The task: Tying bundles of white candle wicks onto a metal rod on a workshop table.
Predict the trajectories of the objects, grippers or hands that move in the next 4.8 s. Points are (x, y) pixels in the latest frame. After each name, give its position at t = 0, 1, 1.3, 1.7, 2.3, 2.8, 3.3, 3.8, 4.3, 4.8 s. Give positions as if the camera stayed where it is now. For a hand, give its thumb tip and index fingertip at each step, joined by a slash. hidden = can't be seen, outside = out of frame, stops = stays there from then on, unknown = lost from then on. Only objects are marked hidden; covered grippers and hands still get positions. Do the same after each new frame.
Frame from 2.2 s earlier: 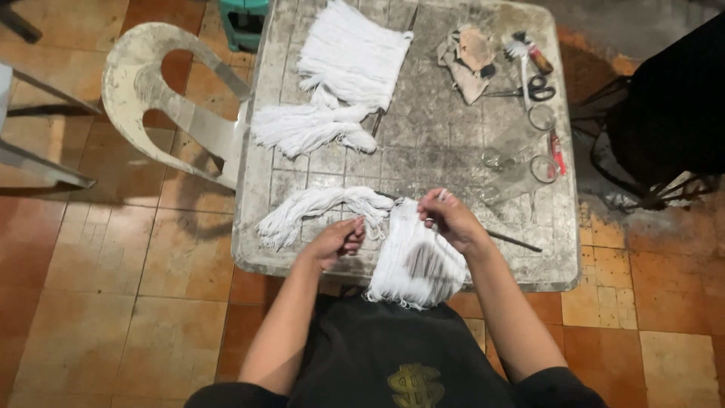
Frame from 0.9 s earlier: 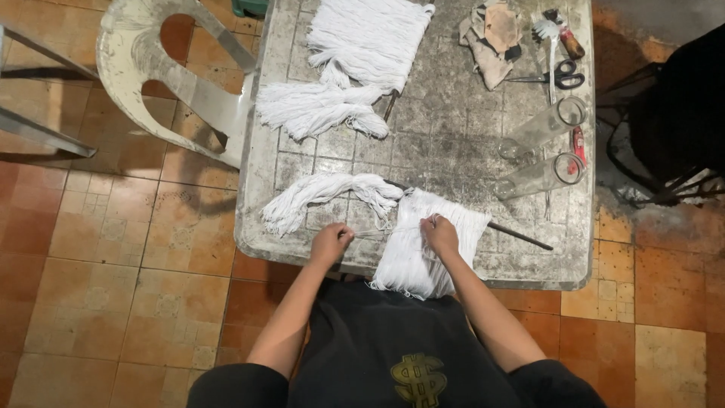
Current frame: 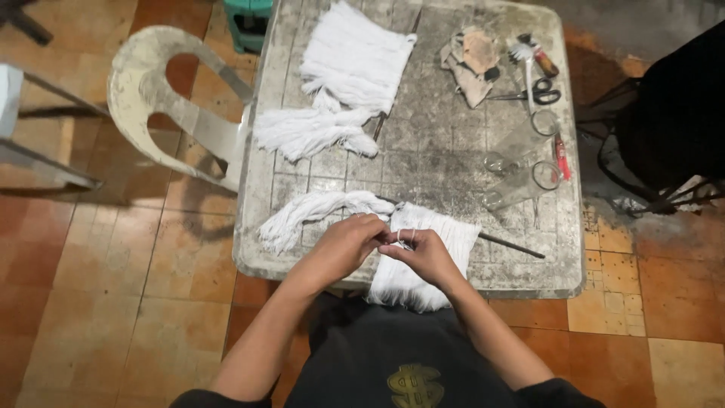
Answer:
small bunch of white wick strands: (401, 237) (427, 230) (439, 231) (567, 217) (576, 252) (503, 265) (509, 256) (512, 266) (454, 223) (457, 210)
left hand: (381, 243)/(382, 243) (413, 241)/(409, 241) (415, 247)/(414, 246) (362, 248)/(363, 243) (333, 206)/(332, 201) (377, 196)/(372, 188) (372, 238)/(373, 235) (383, 239)/(379, 244) (431, 229)/(433, 217) (421, 250)/(418, 237)
right hand: (379, 251)/(380, 241) (417, 230)/(405, 225) (423, 222)/(421, 225) (562, 203)/(561, 210) (550, 233)/(549, 241) (475, 257)/(478, 255) (509, 243)/(501, 236) (525, 264)/(513, 243) (426, 231)/(426, 221) (435, 228)/(434, 216)

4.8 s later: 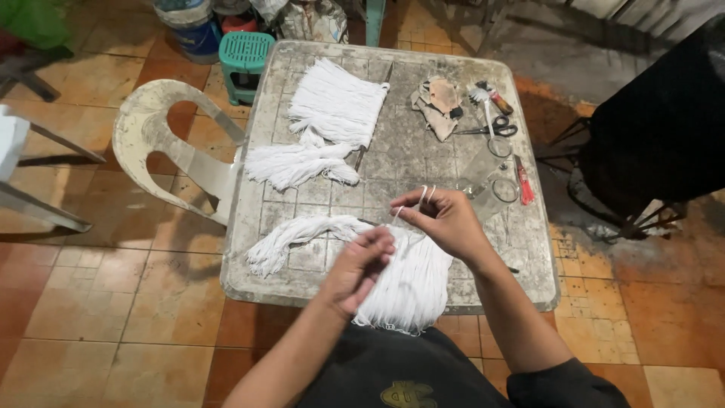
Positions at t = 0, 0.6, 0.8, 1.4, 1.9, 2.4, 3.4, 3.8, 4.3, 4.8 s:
small bunch of white wick strands: (415, 202) (421, 229) (445, 214) (440, 214) (434, 216) (437, 221) (425, 221) (434, 221) (461, 231) (383, 235)
left hand: (388, 242)/(386, 232) (423, 225)/(408, 226) (428, 242)/(417, 250) (424, 210)/(421, 211) (417, 210)/(415, 209) (401, 203)/(404, 210) (416, 210)/(415, 207) (424, 230)/(421, 225) (406, 266)/(402, 281) (353, 237)/(347, 238)
right hand: (395, 214)/(393, 203) (410, 233)/(417, 221) (426, 217)/(428, 211) (427, 217)/(428, 217) (429, 215)/(422, 222) (426, 220)/(424, 220) (411, 233)/(414, 244) (450, 209)/(422, 194) (493, 204)/(471, 189) (371, 235)/(371, 233)

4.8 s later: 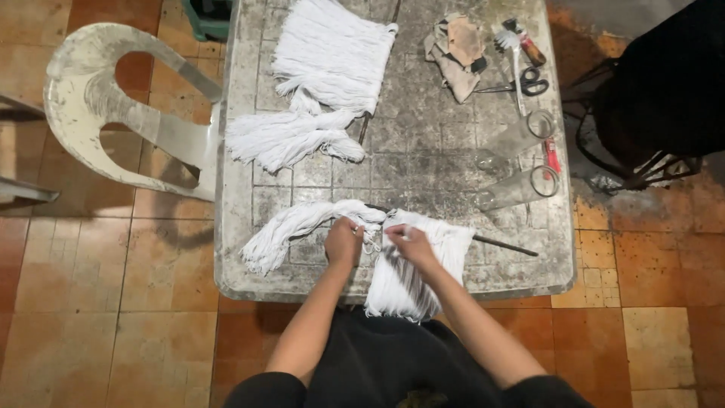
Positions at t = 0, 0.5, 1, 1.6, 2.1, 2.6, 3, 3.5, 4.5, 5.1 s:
small bunch of white wick strands: (399, 235) (384, 223) (463, 248) (484, 213) (441, 249) (409, 258) (417, 271) (433, 271) (427, 279) (432, 274)
left hand: (362, 228)/(354, 229) (350, 231)/(347, 229) (350, 214)/(359, 208) (376, 239)/(385, 224) (304, 268)/(304, 265) (363, 274)/(359, 271) (383, 278)/(395, 274) (410, 293)/(409, 282) (414, 280)/(413, 292) (411, 292)/(411, 301)
right hand: (386, 235)/(385, 231) (372, 219)/(373, 223) (439, 255)/(443, 254) (483, 211)/(492, 213) (454, 256)/(458, 258) (397, 280)/(395, 256) (397, 282)/(397, 277) (415, 270)/(413, 272) (415, 271)/(420, 277) (425, 268)/(421, 267)

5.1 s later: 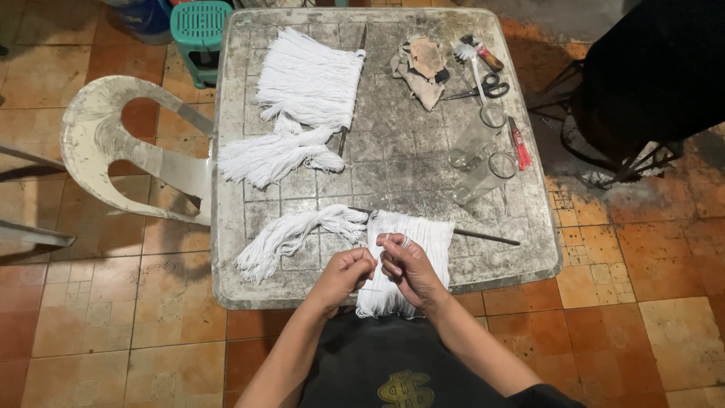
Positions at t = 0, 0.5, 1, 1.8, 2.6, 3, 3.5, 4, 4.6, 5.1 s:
small bunch of white wick strands: (391, 247) (436, 231) (488, 205) (459, 271) (371, 217) (394, 229) (408, 225) (412, 230) (409, 232) (416, 234)
left hand: (375, 266)/(376, 274) (356, 254)/(364, 245) (324, 247)/(324, 237) (317, 204)/(315, 194) (371, 240)/(372, 244) (378, 231)/(382, 227) (400, 249)/(387, 239) (386, 230)/(394, 234) (376, 227)/(380, 224) (367, 226)/(372, 232)
right hand: (383, 241)/(380, 242) (425, 221)/(423, 219) (513, 198)/(522, 207) (463, 244)/(457, 253) (344, 235)/(342, 229) (383, 231)/(386, 223) (392, 223)/(395, 221) (398, 230)/(401, 232) (402, 233)/(396, 236) (401, 235)/(397, 237)

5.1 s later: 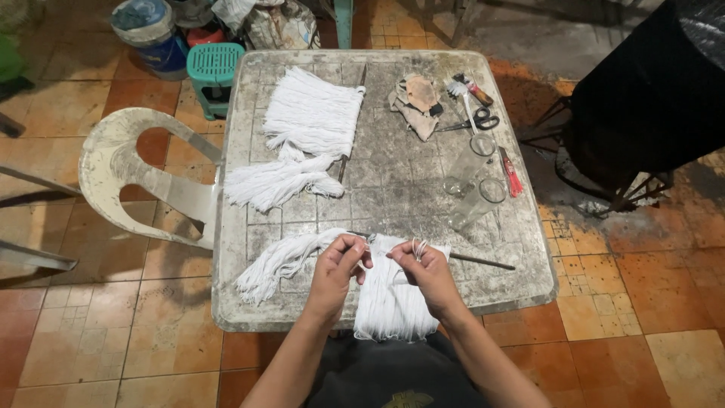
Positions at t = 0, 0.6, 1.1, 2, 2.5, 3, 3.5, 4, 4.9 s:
small bunch of white wick strands: (408, 252) (407, 252) (398, 258) (403, 251) (464, 229) (367, 253) (364, 250) (389, 243) (415, 240)
left hand: (362, 243)/(366, 250) (376, 262)/(373, 262) (387, 258)/(381, 250) (396, 265)/(371, 246) (334, 271)/(334, 275) (346, 256)/(345, 257) (336, 255)/(337, 255) (330, 250)/(330, 253) (369, 260)/(379, 234)
right hand: (394, 253)/(390, 255) (379, 266)/(380, 261) (414, 238)/(385, 235) (422, 234)/(393, 212) (485, 209)/(466, 200) (352, 256)/(353, 253) (348, 252)/(350, 253) (376, 251)/(385, 256) (406, 237)/(413, 233)

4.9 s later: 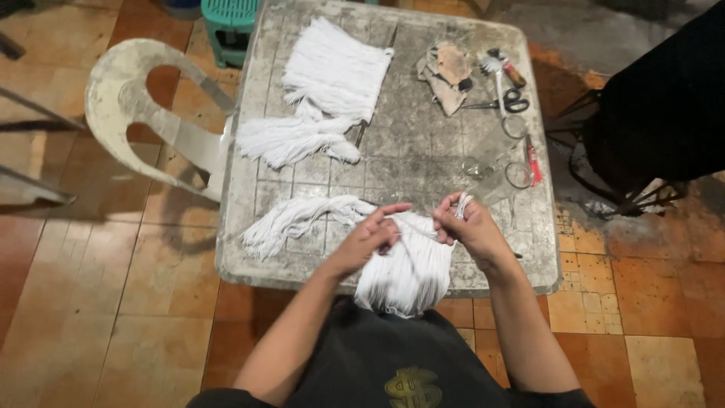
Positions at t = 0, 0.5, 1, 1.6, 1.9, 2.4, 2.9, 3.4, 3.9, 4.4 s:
small bunch of white wick strands: (444, 215) (425, 247) (413, 254) (411, 255) (413, 256) (412, 254) (383, 246) (395, 232) (395, 239) (399, 239)
left hand: (394, 230)/(406, 205) (312, 250)/(319, 245) (300, 259)/(296, 259) (293, 262)/(290, 265) (292, 264)/(288, 267) (287, 260)/(286, 265) (337, 257)/(334, 257) (370, 221)/(376, 218) (390, 238)/(390, 238) (392, 231)/(394, 232)
right hand: (434, 211)/(441, 208) (427, 239)/(432, 240) (425, 245)/(430, 247) (432, 239)/(432, 242) (432, 241)/(434, 245) (427, 242)/(431, 248) (375, 253)/(376, 237) (381, 241)/(382, 247) (388, 245)/(389, 257) (392, 244)/(392, 256)

